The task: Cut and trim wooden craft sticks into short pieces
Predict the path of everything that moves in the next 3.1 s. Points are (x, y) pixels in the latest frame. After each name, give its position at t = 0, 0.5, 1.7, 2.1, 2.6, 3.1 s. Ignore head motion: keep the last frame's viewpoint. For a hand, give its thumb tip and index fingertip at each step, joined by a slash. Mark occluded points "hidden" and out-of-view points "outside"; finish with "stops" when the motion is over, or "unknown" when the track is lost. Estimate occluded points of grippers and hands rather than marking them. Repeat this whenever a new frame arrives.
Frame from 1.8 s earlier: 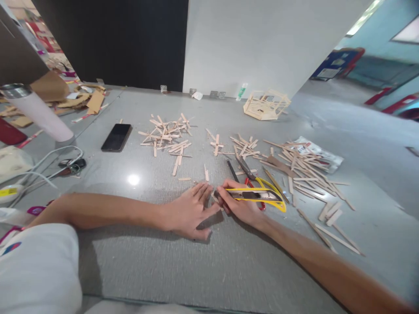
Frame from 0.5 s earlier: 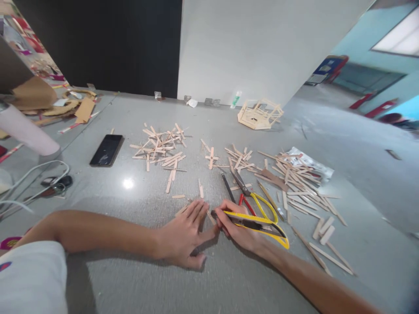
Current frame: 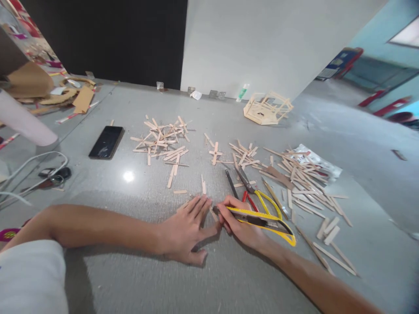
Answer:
yellow utility knife: (257, 220) (254, 220) hidden (254, 234) (257, 228) hidden

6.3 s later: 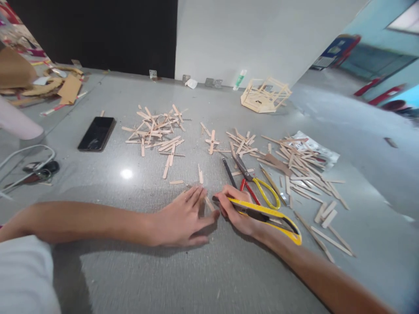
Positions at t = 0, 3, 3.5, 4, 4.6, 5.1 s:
scissors with red and yellow handles: (248, 177) (241, 244) stops
wooden craft stick: (210, 204) (238, 217) stops
left hand: (205, 235)/(216, 210) (244, 230)/(217, 258) (246, 234)/(220, 258) (234, 228)/(222, 258) (253, 229)/(220, 257) (243, 230)/(223, 258)

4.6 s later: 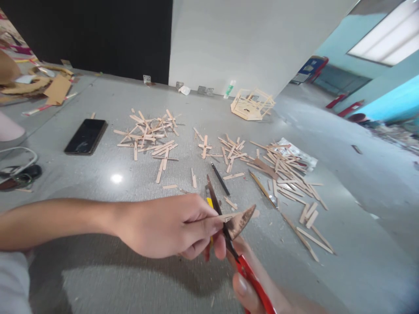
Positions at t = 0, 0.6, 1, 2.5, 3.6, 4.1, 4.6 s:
wooden craft stick: (229, 216) (229, 217) (227, 217) (224, 219) (223, 216) (233, 207) (228, 217)
left hand: (245, 231)/(214, 262) (235, 232)/(217, 262) (238, 232)/(215, 260) (231, 231)/(215, 260) (228, 226)/(214, 255) (231, 213)/(215, 248) (233, 221)/(216, 260)
right hand: (232, 288)/(209, 255) (230, 285)/(206, 249) (224, 267)/(209, 257) (213, 259)/(206, 257) (215, 250)/(209, 254) (226, 272)/(201, 240) (227, 274)/(208, 254)

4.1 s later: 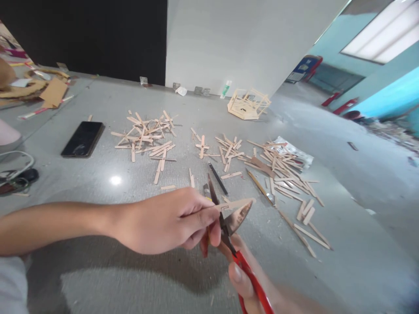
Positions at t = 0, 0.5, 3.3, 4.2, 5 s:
scissors with red and yellow handles: (228, 242) (228, 244) hidden (224, 230) (220, 204)
wooden craft stick: (229, 206) (225, 216) (222, 219) (218, 205) (239, 196)
left hand: (227, 212)/(212, 246) (230, 219)/(213, 259) (221, 222)/(212, 258) (218, 205)/(210, 234) (233, 212)/(211, 247)
right hand: (224, 270)/(200, 239) (225, 272)/(206, 253) unknown

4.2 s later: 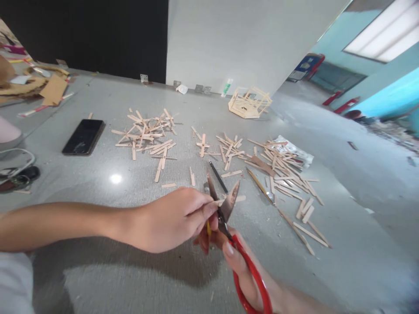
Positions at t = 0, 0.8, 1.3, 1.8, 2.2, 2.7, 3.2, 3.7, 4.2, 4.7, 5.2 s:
scissors with red and yellow handles: (224, 228) (221, 203) (219, 188) stops
wooden craft stick: (219, 203) (241, 195) (240, 211) (224, 224) (221, 224) (220, 219) (218, 214) (210, 218) (209, 217) (212, 224) (219, 226)
left hand: (219, 203)/(211, 232) (235, 210)/(213, 245) (236, 222)/(215, 263) (230, 229)/(214, 271) (223, 226)/(213, 271) (222, 221)/(214, 265) (221, 218)/(212, 258) (214, 227)/(201, 258) (219, 231)/(196, 264) (223, 240)/(196, 275) (231, 243)/(203, 277)

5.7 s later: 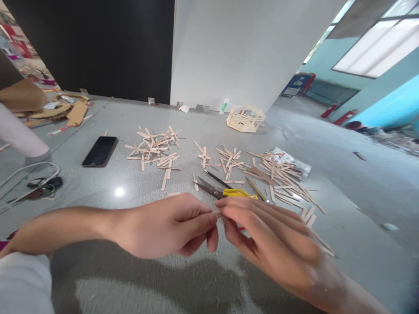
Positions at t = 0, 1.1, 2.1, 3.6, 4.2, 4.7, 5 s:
scissors with red and yellow handles: (220, 194) (220, 194) hidden (228, 224) (225, 221) (224, 223) (223, 218)
wooden craft stick: (218, 214) (220, 185) (220, 180) (239, 213) (233, 214) (235, 211) (232, 210)
left hand: (233, 227)/(209, 255) (218, 197)/(216, 220) (210, 189)/(204, 211) (221, 225)/(216, 246) (219, 228)/(211, 244) (222, 226)/(210, 250) (221, 225)/(209, 249)
right hand: (233, 218)/(219, 224) (233, 203)/(232, 202) unknown

